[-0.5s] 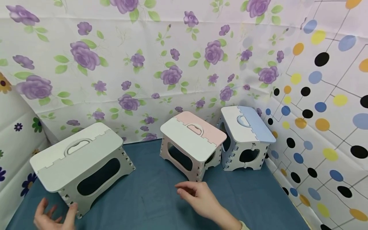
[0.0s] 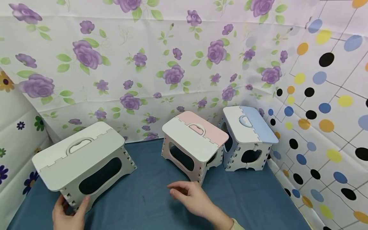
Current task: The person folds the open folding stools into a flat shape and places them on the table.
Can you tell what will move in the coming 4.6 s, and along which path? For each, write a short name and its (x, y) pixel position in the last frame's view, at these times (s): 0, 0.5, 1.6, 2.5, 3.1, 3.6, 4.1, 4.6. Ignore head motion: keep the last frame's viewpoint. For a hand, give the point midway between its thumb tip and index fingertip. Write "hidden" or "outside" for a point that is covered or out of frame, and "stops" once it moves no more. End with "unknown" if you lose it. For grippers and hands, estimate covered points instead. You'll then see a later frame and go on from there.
pale green and white folding stool: (87, 165) (87, 166) (97, 168) (111, 172) (111, 172) (111, 172) (114, 169) (115, 168)
left hand: (75, 191) (77, 191) (80, 193) (93, 188) (97, 191) (97, 196) (101, 195) (101, 197)
right hand: (167, 186) (163, 188) (156, 179) (146, 186) (143, 187) (144, 188) (146, 182) (148, 187)

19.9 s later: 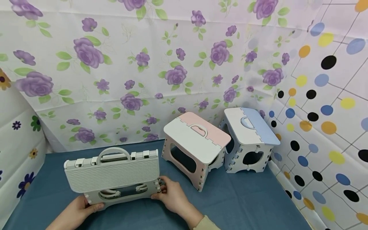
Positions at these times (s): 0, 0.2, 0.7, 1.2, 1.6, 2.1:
left hand: (105, 197) (103, 200) (101, 194) (103, 198) (102, 195) (98, 191)

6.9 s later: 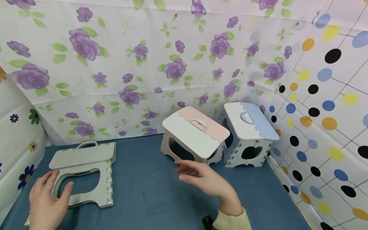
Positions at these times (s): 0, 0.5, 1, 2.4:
left hand: (63, 174) (95, 169) (112, 166) (115, 166)
right hand: (176, 167) (216, 152) (228, 140) (216, 146)

